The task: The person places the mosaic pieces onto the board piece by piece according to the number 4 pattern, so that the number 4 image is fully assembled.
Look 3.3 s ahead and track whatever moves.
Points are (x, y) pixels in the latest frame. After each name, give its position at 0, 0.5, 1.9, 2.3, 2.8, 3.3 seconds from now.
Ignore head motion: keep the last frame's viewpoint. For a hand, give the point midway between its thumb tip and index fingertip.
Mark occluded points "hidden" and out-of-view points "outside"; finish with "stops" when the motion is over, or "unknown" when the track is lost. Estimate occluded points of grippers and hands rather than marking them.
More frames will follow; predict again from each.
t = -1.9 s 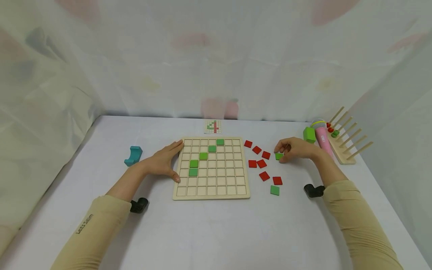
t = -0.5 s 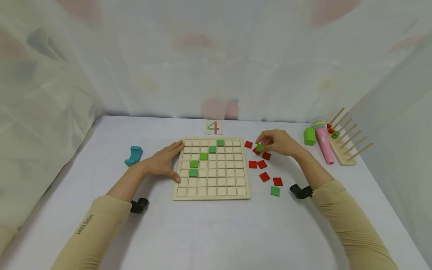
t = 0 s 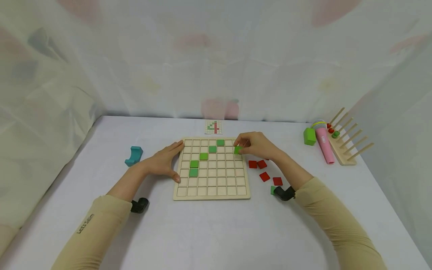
lime green square tile: (238, 150) (221, 154) (203, 172) stops
right hand: (232, 150) (215, 154) (197, 169) (197, 170) (198, 168) (216, 158)

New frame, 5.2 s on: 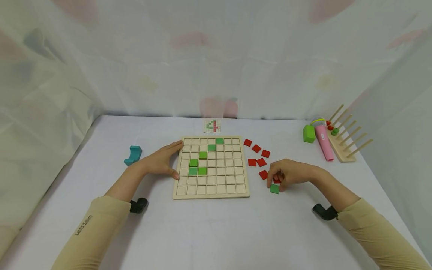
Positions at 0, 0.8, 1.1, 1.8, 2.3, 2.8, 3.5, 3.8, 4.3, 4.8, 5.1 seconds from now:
green square tile: (275, 189) (275, 187) (274, 187) (251, 167) (231, 159) (217, 158) (212, 168) stops
right hand: (270, 190) (269, 188) (268, 188) (248, 169) (225, 159) (211, 158) (206, 166) stops

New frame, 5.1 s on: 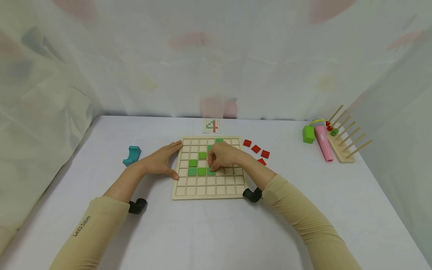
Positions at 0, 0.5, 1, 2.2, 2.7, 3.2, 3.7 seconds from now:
right hand: (206, 168) (221, 145) (238, 136) (242, 143) (243, 143) (245, 139) (236, 136)

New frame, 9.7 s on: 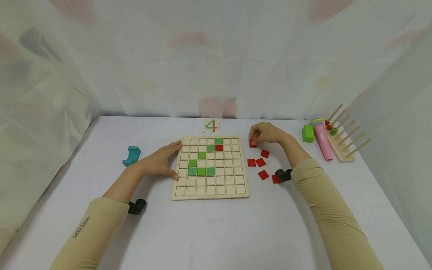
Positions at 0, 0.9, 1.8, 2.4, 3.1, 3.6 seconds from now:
red square tile: (253, 143) (234, 144) (220, 153) stops
right hand: (248, 142) (229, 142) (214, 149) (214, 151) (214, 153) (217, 150)

